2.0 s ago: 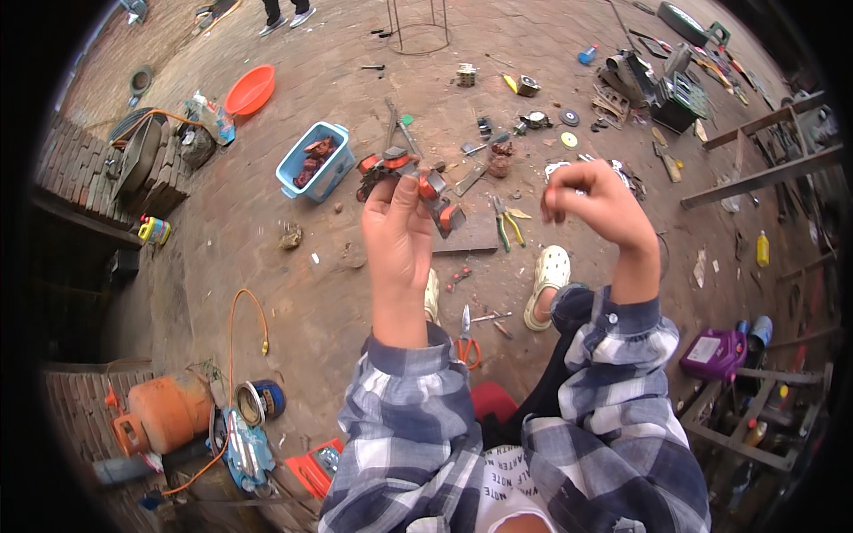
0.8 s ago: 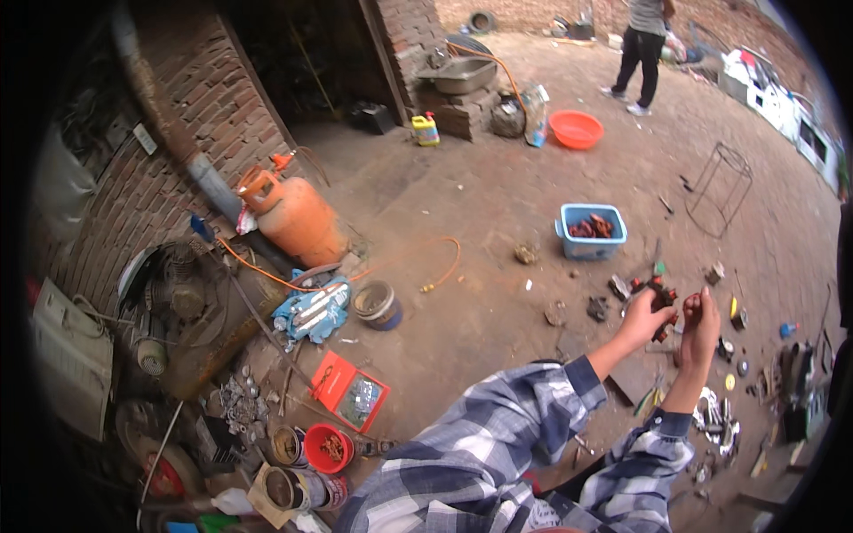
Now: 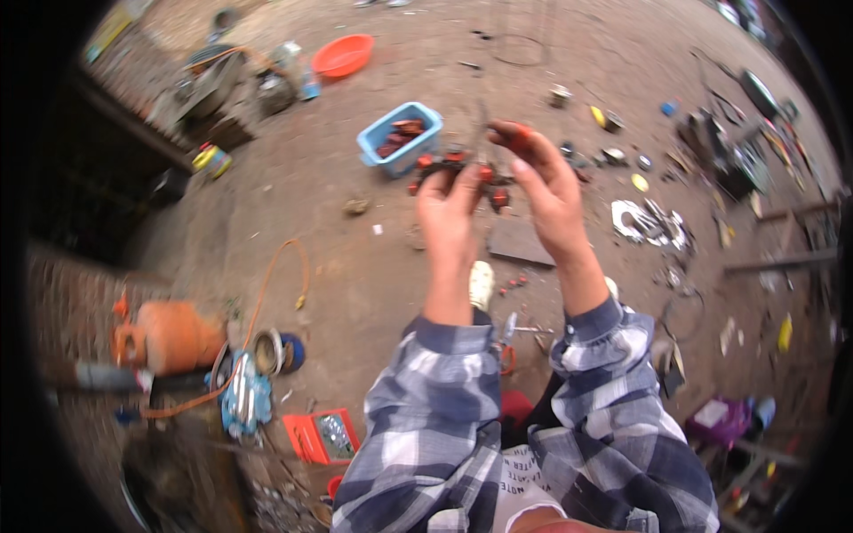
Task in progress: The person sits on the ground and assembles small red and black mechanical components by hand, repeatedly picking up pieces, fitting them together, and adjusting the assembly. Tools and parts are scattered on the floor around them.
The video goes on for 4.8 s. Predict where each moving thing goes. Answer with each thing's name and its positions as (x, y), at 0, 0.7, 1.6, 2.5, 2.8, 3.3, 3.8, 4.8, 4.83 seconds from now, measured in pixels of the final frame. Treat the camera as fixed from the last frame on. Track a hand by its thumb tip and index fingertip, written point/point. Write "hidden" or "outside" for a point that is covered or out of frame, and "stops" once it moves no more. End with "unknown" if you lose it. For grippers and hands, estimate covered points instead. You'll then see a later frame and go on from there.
black stator ring with red copper coils: (461, 177) (537, 189) (528, 192) (496, 186) (533, 189) (469, 175) (499, 184) stops
small coil of copper wire: (520, 136) (609, 176) (610, 174) (565, 242) (631, 167) (589, 272) (553, 199) (603, 153) (601, 150)
left hand: (474, 168)/(474, 162) (533, 182)/(540, 173) (550, 194)/(545, 183) (522, 183)/(516, 172) (551, 200)/(551, 188) (486, 172)/(479, 157) (522, 187)/(518, 177) stops
right hand: (514, 166)/(504, 130) (635, 186)/(620, 178) (599, 209)/(600, 176) (570, 249)/(572, 246) (618, 177)/(609, 166) (612, 285)/(602, 277) (556, 205)/(559, 205) (588, 190)/(578, 166) (586, 188)/(581, 158)

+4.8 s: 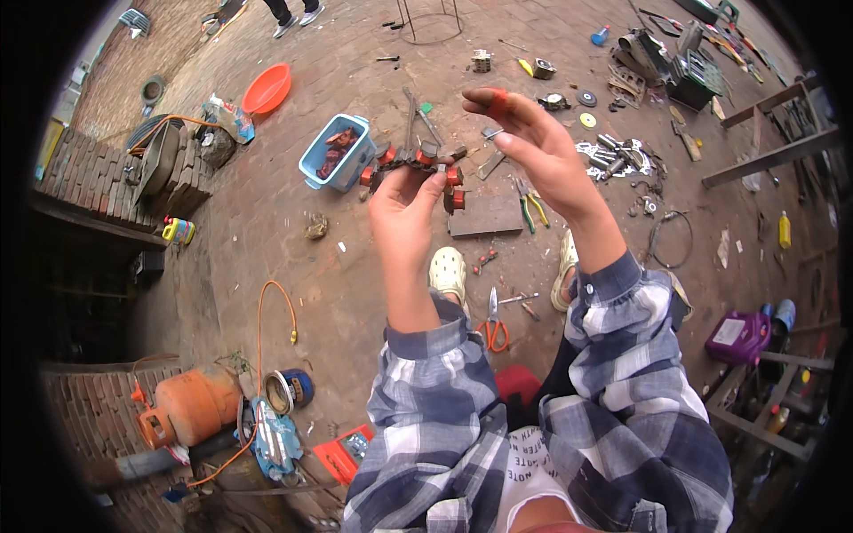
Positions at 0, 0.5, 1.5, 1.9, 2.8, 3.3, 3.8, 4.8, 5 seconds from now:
black stator ring with red copper coils: (414, 173) (413, 180) (406, 174) (430, 176) (392, 179) (435, 176) (413, 178) (428, 175) (405, 171)
small coil of copper wire: (497, 103) (480, 151) (494, 222) (480, 134) (490, 223) (494, 117) (492, 149) (515, 95) (503, 189)
left hand: (437, 173)/(430, 160) (442, 184)/(434, 172) (427, 173)/(421, 161) (447, 176)/(442, 163) (421, 170)/(413, 163) (459, 180)/(451, 168) (444, 178)/(436, 167) (449, 173)/(444, 161) (417, 168)/(412, 158)
right hand: (492, 148)/(479, 119) (485, 163)/(482, 166) (497, 220)/(497, 218) (492, 169)/(479, 141) (498, 228)/(496, 224) (502, 148)/(492, 127) (504, 159)/(488, 169) (518, 130)/(508, 108) (501, 189)/(513, 193)

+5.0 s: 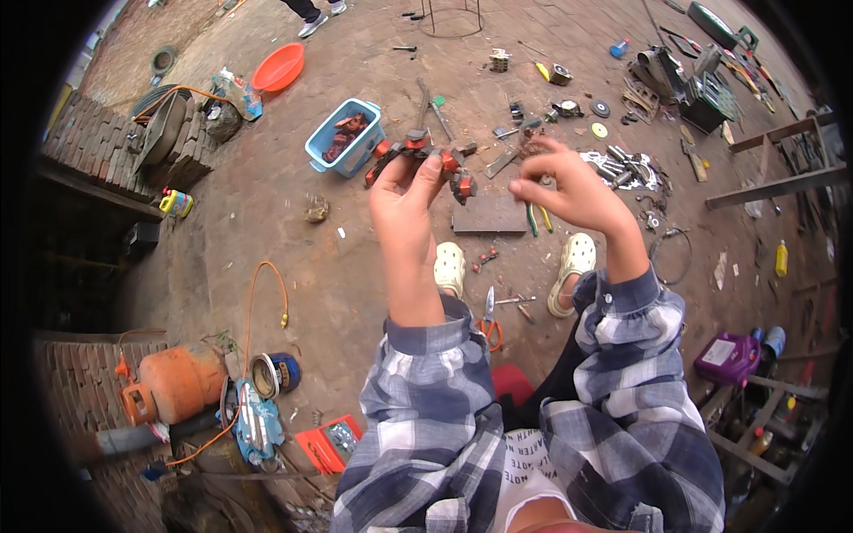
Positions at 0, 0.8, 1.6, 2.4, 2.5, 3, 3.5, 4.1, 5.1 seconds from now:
black stator ring with red copper coils: (420, 160) (414, 166) (387, 171) (415, 161) (430, 164) (419, 161) (414, 160) (431, 163) (447, 165)
small coil of copper wire: (517, 188) (484, 193) (510, 140) (504, 202) (513, 131) (492, 176) (502, 205) (500, 160) (526, 127)
left hand: (434, 158)/(428, 147) (440, 164)/(434, 158) (402, 153)/(394, 150) (448, 161)/(440, 152) (463, 168)/(456, 157) (451, 161)/(446, 155) (430, 157)/(422, 144) (449, 161)/(444, 150) (466, 167)/(461, 156)
right hand: (517, 188)/(527, 193) (488, 186)/(491, 195) (525, 134)/(508, 142) (512, 194)/(506, 201) (523, 160)/(503, 140) (499, 181)/(500, 177) (505, 204)/(511, 204) (499, 181)/(510, 171) (514, 141)/(521, 145)

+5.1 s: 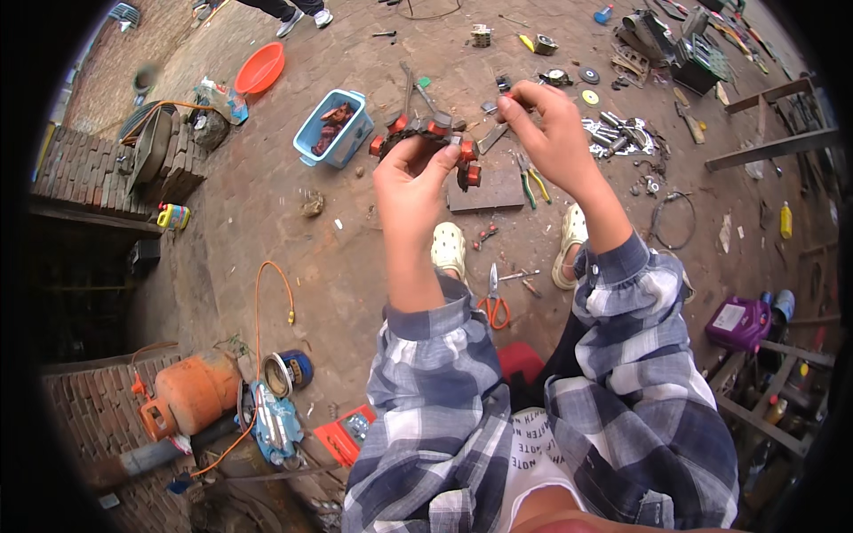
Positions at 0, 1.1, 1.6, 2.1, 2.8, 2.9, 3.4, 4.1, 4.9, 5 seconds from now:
black stator ring with red copper coils: (428, 147) (411, 148) (399, 149) (392, 146) (407, 141) (389, 141) (422, 146) (406, 147) (388, 146) (416, 143)
small coil of copper wire: (507, 99) (476, 108) (464, 142) (488, 166) (477, 146) (477, 172) (528, 97) (546, 157) (496, 191) (504, 96)
left hand: (447, 147)/(442, 135) (443, 146)/(434, 137) (426, 139)/(417, 134) (417, 140)/(409, 134) (435, 145)/(423, 130) (418, 141)/(407, 131) (432, 151)/(426, 125) (411, 140)/(410, 130) (422, 146)/(414, 135) (447, 150)/(440, 136)
right hand: (494, 114)/(503, 118) (484, 145)/(466, 124) (468, 155)/(473, 146) (494, 169)/(496, 163) (492, 155)/(483, 143) (488, 181)/(480, 171) (519, 117)/(524, 107) (576, 158)/(557, 178) (506, 200)/(500, 193) (524, 133)/(493, 107)

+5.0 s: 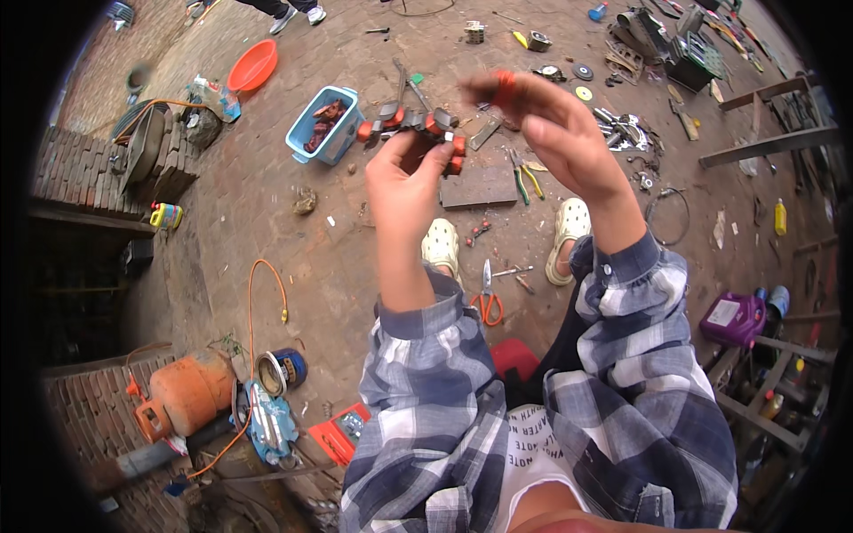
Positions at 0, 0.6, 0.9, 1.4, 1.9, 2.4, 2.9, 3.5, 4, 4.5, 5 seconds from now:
black stator ring with red copper coils: (413, 135) (426, 136) (392, 137) (433, 139) (406, 135) (410, 131) (379, 143) (407, 129) (423, 129) (412, 130) (382, 137)
small coil of copper wire: (504, 88) (497, 100) (502, 196) (527, 63) (500, 87) (484, 117) (510, 184) (493, 121) (487, 75) (491, 105) (519, 192)
left hand: (445, 142)/(438, 128) (452, 143)/(448, 132) (416, 130)/(408, 120) (457, 141)/(453, 132) (438, 134)/(432, 126) (441, 135)/(436, 125) (388, 130)/(381, 119) (421, 127)/(415, 115) (450, 137)/(444, 122) (445, 136)/(440, 126) (410, 128)/(405, 123)
right hand: (523, 125)/(492, 99) (498, 105)/(490, 113) (504, 191)/(509, 198) (529, 89)/(510, 68) (507, 127)/(485, 99) (485, 137)/(475, 130) (506, 165)/(528, 189) (493, 136)/(494, 125) (504, 96)/(474, 73) (490, 121)/(491, 121) (522, 201)/(536, 196)

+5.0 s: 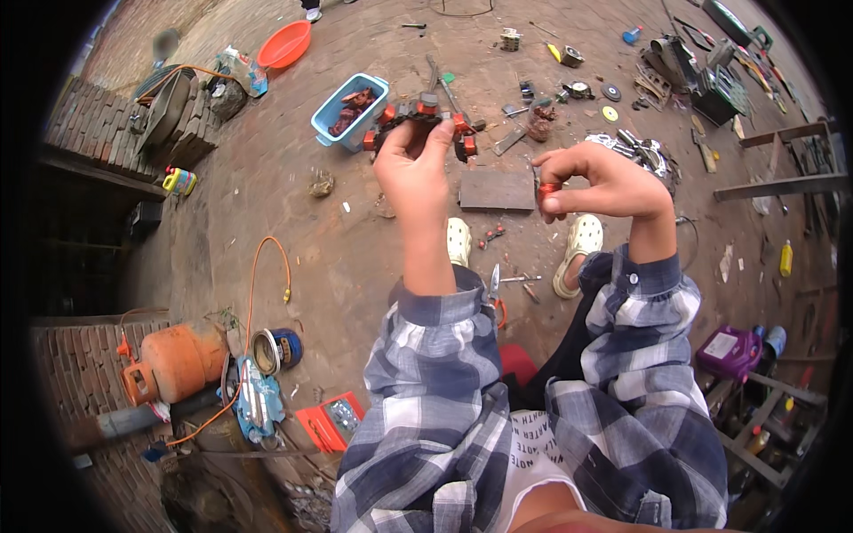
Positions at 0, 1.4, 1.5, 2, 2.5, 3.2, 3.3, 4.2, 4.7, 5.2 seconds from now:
black stator ring with red copper coils: (420, 127) (426, 131) (445, 130) (413, 126) (423, 129) (451, 124) (423, 128) (427, 133) (455, 133) (479, 130)
small coil of copper wire: (548, 197) (507, 132) (534, 104) (542, 176) (601, 113) (549, 118) (554, 159) (518, 125) (551, 136) (569, 110)
left hand: (449, 121)/(444, 117) (460, 127)/(451, 120) (473, 133)/(464, 122) (438, 121)/(429, 113) (423, 121)/(419, 108) (459, 124)/(453, 104) (433, 120)/(426, 105) (455, 123)/(449, 119) (470, 125)/(468, 115) (496, 138)/(489, 115)
right hand: (550, 206)/(562, 203) (511, 150)/(515, 137) (532, 119)/(538, 111) (552, 184)/(553, 183) (619, 105)/(606, 120) (555, 104)/(558, 118) (547, 117)/(555, 161) (569, 107)/(515, 127) (585, 105)/(559, 151) (609, 86)/(583, 117)

